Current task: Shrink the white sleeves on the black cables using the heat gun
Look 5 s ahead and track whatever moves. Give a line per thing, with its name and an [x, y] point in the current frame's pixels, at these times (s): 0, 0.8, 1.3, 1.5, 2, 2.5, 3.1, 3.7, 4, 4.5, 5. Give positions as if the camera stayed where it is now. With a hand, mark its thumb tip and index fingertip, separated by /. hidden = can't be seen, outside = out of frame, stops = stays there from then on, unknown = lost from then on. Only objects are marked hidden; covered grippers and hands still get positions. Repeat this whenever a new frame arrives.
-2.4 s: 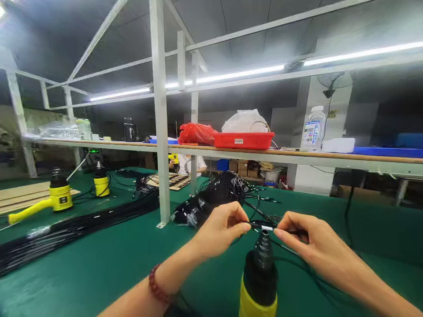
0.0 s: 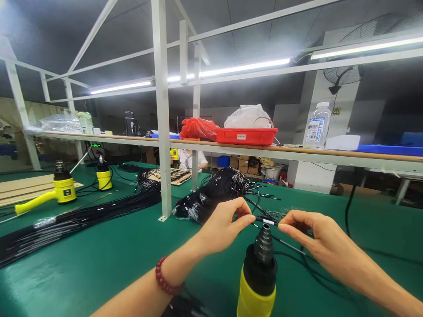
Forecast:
black cable with white sleeve: [268, 222] [298, 211] [317, 240] stops
black cable with white sleeve: hidden hidden hidden [184, 276] [256, 249] [271, 225] [269, 223] stops
left hand: [255, 216]/[251, 224] [227, 241]/[226, 242] [191, 305]/[190, 302] [182, 276]/[182, 284] [250, 250]/[243, 255] [257, 227]/[246, 236] [255, 218]/[247, 228] [255, 214]/[251, 233] [256, 217]/[251, 232] [256, 212]/[251, 231] [254, 220]/[254, 221]
right hand: [277, 222]/[284, 240] [309, 218]/[307, 221] [346, 253]/[339, 259] [339, 243]/[330, 241] [301, 251]/[289, 226] [278, 225]/[292, 246] [273, 221]/[291, 237] [276, 220]/[281, 239] [274, 223]/[281, 240] [277, 221]/[283, 240] [277, 224]/[281, 237]

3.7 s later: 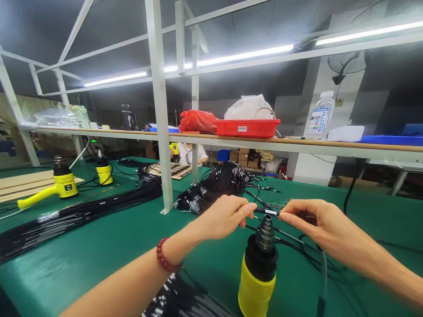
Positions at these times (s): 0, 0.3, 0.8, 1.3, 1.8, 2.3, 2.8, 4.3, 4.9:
black cable with white sleeve: [270, 212] [269, 214] [270, 213] [269, 213] [269, 213] [270, 213] [269, 212] [337, 233] hidden
left hand: [257, 205]/[253, 223] [258, 208]/[253, 222] [258, 202]/[253, 221] [256, 211]/[256, 212] [257, 202]/[248, 222] [258, 206]/[251, 226] [259, 212]/[255, 213] [182, 274]/[182, 273] [235, 228]/[230, 243]

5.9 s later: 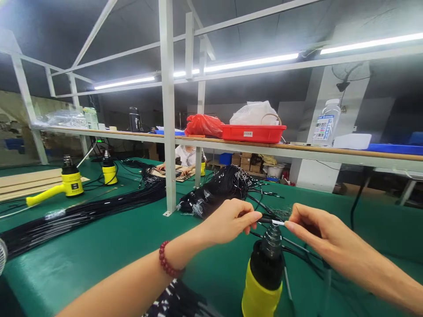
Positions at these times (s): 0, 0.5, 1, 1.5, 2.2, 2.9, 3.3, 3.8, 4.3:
left hand: [263, 214]/[253, 232] [264, 215]/[256, 222] [265, 218]/[258, 220] [264, 210]/[258, 228] [266, 214]/[260, 221] [267, 215]/[261, 220] [265, 215]/[259, 220] [266, 212]/[259, 228] [264, 218]/[263, 219]

